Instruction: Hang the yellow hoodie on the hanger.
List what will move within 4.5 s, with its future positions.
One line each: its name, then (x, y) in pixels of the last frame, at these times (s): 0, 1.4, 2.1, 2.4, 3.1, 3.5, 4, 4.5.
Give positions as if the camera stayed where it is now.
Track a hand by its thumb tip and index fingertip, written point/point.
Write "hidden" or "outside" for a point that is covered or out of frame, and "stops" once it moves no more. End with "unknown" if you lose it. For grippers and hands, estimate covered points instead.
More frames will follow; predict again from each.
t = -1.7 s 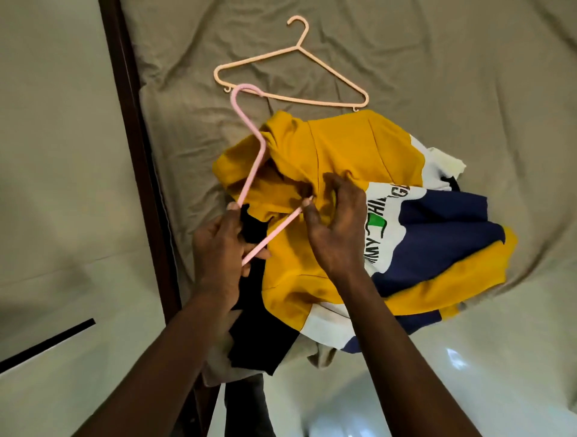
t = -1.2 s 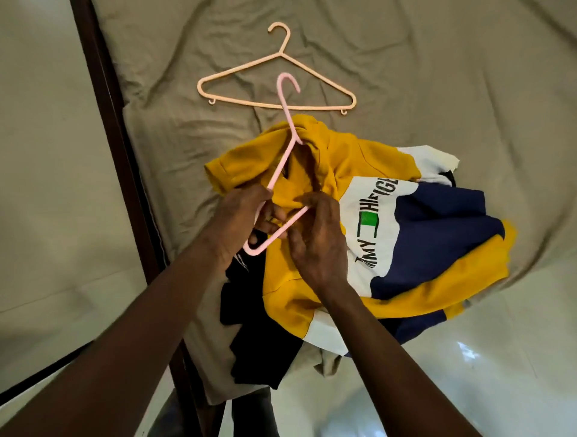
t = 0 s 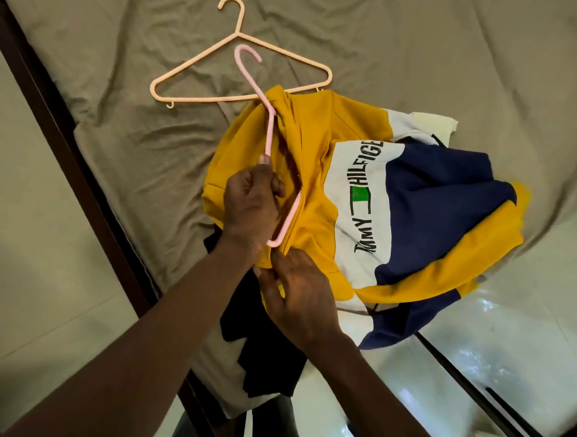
yellow, white and navy hoodie: (362, 207) (340, 242) (318, 227) (261, 234) hidden hidden hidden hidden
pink hanger: (270, 135) (202, 215) (129, 178) outside hidden hidden hidden hidden
left hand: (262, 155)/(279, 191) (222, 207)/(219, 258) (145, 164)/(159, 212) unknown
right hand: (263, 266)/(267, 260) (309, 123)/(301, 94) (359, 48)/(354, 43) outside unknown

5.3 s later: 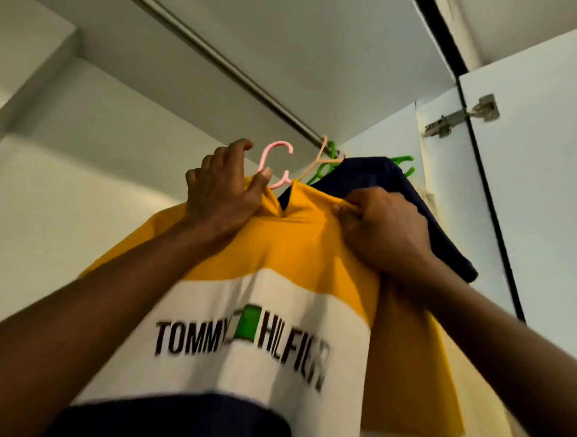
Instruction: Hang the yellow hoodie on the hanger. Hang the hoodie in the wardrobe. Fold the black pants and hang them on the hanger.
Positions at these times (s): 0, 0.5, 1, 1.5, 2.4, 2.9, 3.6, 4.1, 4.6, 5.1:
yellow, white and navy hoodie: (252, 315) (303, 275) (324, 296) (343, 365) hidden hidden hidden hidden hidden hidden
pink hanger: (279, 183) (282, 162) (296, 162) (307, 155) hidden hidden hidden hidden hidden hidden
left hand: (266, 172)/(252, 152) (326, 216)/(314, 202) (330, 252)/(320, 230) (372, 248)/(354, 223) unknown
right hand: (342, 205)/(341, 212) (331, 151)/(337, 141) (354, 151)/(358, 140) (426, 250)/(419, 202) unknown

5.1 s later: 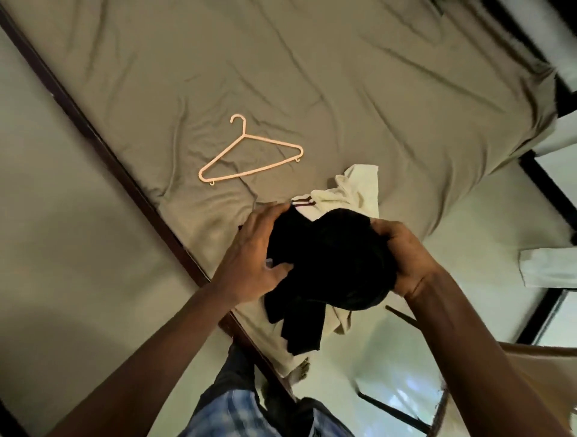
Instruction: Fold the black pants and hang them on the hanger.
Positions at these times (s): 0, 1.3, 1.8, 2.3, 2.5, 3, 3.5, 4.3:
black pants: (329, 261) (455, 400) (444, 379) (449, 366) (513, 386) hidden hidden hidden
left hand: (292, 265)/(288, 203) (449, 259)/(478, 269) (511, 188)/outside (565, 323)/(467, 225) unknown
right hand: (358, 232)/(344, 227) outside outside outside outside unknown

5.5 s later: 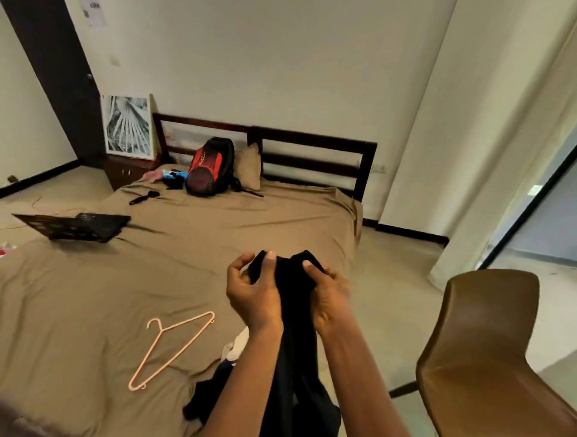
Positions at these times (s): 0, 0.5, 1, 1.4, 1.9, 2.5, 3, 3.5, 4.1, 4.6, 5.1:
black pants: (298, 351) (305, 364) (310, 373) (313, 360) (297, 370) (309, 354) (329, 349) (333, 319) (253, 343) (85, 262) (185, 317)
left hand: (271, 256)/(257, 257) (305, 266)/(304, 259) (307, 277)/(305, 274) (313, 268)/(301, 241) (292, 259)/(279, 257) (253, 302)/(256, 298) (286, 343)/(297, 342) (269, 292)/(271, 279) (183, 347)/(187, 339) (6, 235)/(15, 226) (120, 374)/(121, 365)
right hand: (299, 267)/(303, 269) (313, 262)/(308, 252) (321, 267)/(309, 250) (333, 262)/(319, 249) (302, 250)/(312, 268) (333, 272)/(331, 271) (367, 268)/(363, 262) (409, 266)/(404, 262) (300, 265)/(300, 263) unknown

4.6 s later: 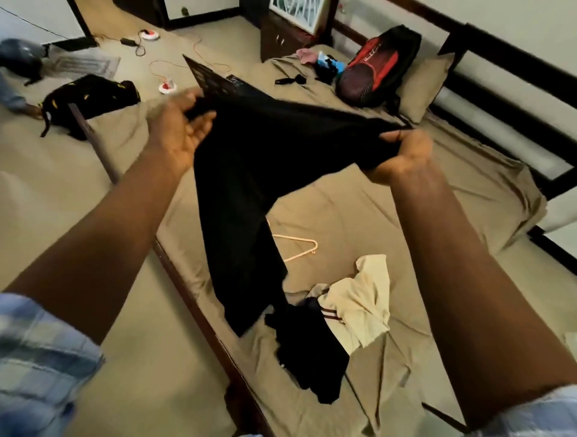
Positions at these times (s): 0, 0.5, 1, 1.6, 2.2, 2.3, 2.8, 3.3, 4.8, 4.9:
black pants: (252, 167) (335, 289) (295, 342) (276, 331) (262, 314) (262, 312) (264, 313) (299, 348) outside outside
left hand: (195, 102)/(205, 94) (247, 298)/(250, 289) (284, 411)/(281, 407) (263, 359)/(262, 367) (242, 338)/(243, 344) (244, 336)/(245, 342) (249, 338)/(250, 343) (241, 354)/(247, 350) outside/(402, 426) outside/(418, 431)

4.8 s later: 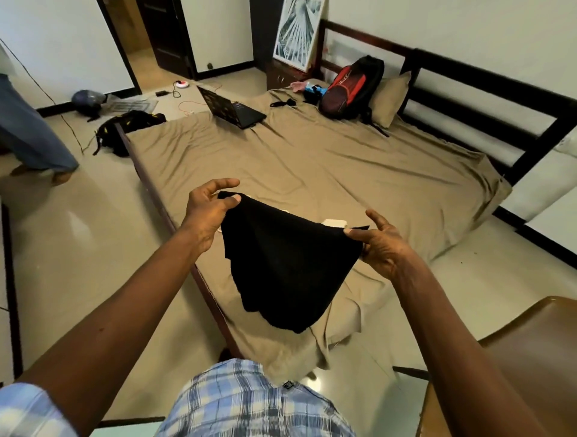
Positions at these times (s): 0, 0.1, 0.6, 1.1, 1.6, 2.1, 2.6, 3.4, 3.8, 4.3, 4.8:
black pants: (284, 261) (283, 255) (274, 268) (279, 278) (244, 256) (244, 266) (247, 268) (256, 278) (258, 287) stops
peach hanger: (256, 216) (256, 216) (256, 216) (256, 216) (256, 216) (256, 216) (252, 221) (235, 275) (252, 295) (272, 306) (282, 316)
left hand: (239, 200)/(239, 184) (243, 197)/(242, 179) (244, 235)/(254, 200) (240, 258)/(241, 255) (213, 247)/(212, 247) (216, 247)/(214, 240) (229, 238)/(224, 230) (234, 302)/(236, 306) (250, 330)/(250, 333) (255, 354)/(259, 347) (254, 358)/(259, 354)
right hand: (344, 237)/(362, 210) (347, 239)/(377, 216) (325, 261)/(327, 228) (331, 260)/(325, 253) (277, 225)/(269, 224) (253, 250)/(258, 240) (257, 256)/(259, 244) (295, 299)/(307, 297) (286, 320)/(301, 315) (279, 319)/(292, 319) (313, 309)/(298, 308)

